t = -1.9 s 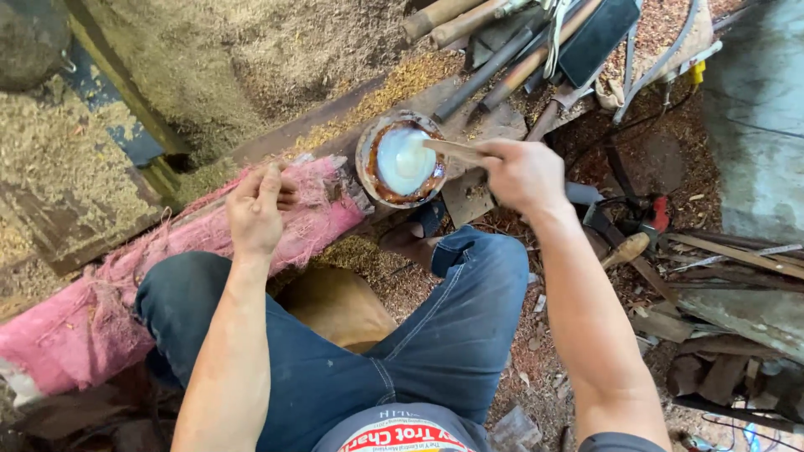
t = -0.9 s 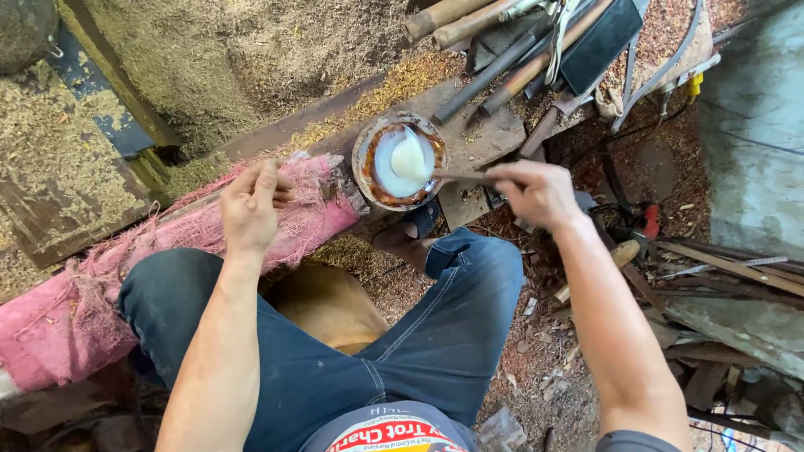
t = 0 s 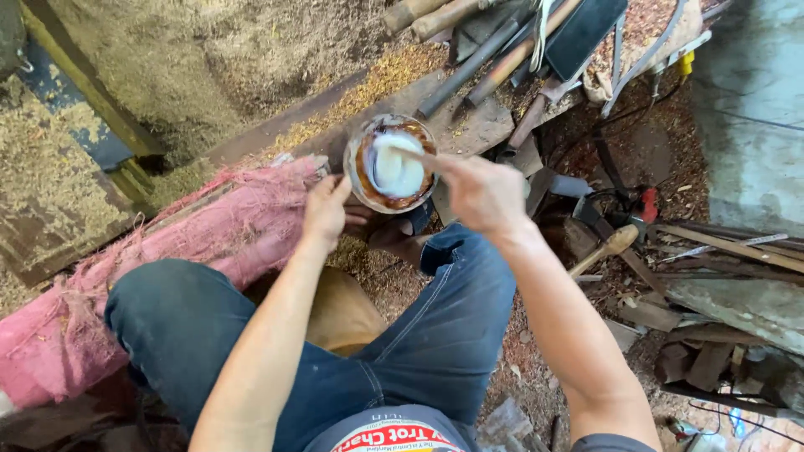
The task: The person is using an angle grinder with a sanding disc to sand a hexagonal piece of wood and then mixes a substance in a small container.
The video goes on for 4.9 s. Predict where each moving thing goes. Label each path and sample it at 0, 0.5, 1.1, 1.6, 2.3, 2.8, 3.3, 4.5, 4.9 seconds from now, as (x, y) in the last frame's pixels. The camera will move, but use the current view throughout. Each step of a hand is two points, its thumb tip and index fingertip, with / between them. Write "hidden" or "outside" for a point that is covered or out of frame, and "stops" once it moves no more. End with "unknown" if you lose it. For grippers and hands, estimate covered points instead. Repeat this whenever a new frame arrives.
wooden stirring stick: (425, 158) (465, 164) (469, 153) (462, 142) (447, 206) (458, 145) (435, 164) (461, 156) (455, 182)
small round stained container of white paste: (392, 163) (394, 154) (394, 157) (393, 155) (398, 153) (398, 153) (380, 145) (384, 147) (386, 152)
left hand: (349, 172)/(357, 179) (367, 198)/(374, 192) (360, 191)/(364, 183) (361, 193)/(364, 183) (381, 199)/(380, 189) (385, 201)/(378, 183) (328, 164)/(316, 148) (344, 131)/(346, 117) (342, 141)/(340, 126)
right hand: (449, 178)/(437, 167) (484, 180)/(477, 168) (506, 168)/(498, 160) (498, 152)/(491, 142) (465, 228)/(468, 213) (478, 162)/(472, 151) (462, 170)/(454, 157) (493, 166)/(489, 155) (475, 203)/(475, 192)

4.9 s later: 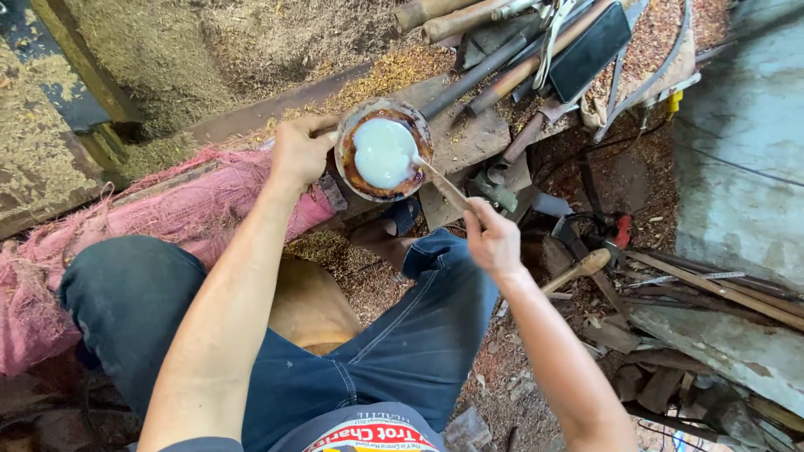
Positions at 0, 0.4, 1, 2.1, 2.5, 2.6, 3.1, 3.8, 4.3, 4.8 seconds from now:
wooden stirring stick: (447, 190) (416, 202) (405, 191) (409, 192) (440, 171) (405, 182) (409, 186) (406, 177) (412, 184) (411, 182)
left hand: (338, 135)/(336, 119) (330, 156)/(329, 142) (262, 152)/(262, 144) (277, 142)/(290, 143) (276, 146)/(287, 146) (275, 148)/(285, 148) (284, 154)/(296, 156) stops
right hand: (464, 213)/(465, 202) (433, 222)/(437, 209) (427, 195)/(416, 181) (439, 186)/(420, 174) (448, 191)/(438, 179) (436, 191)/(429, 177) (435, 178)/(427, 170) (436, 180)/(432, 169) (443, 176)/(439, 167) (445, 173)/(439, 165)

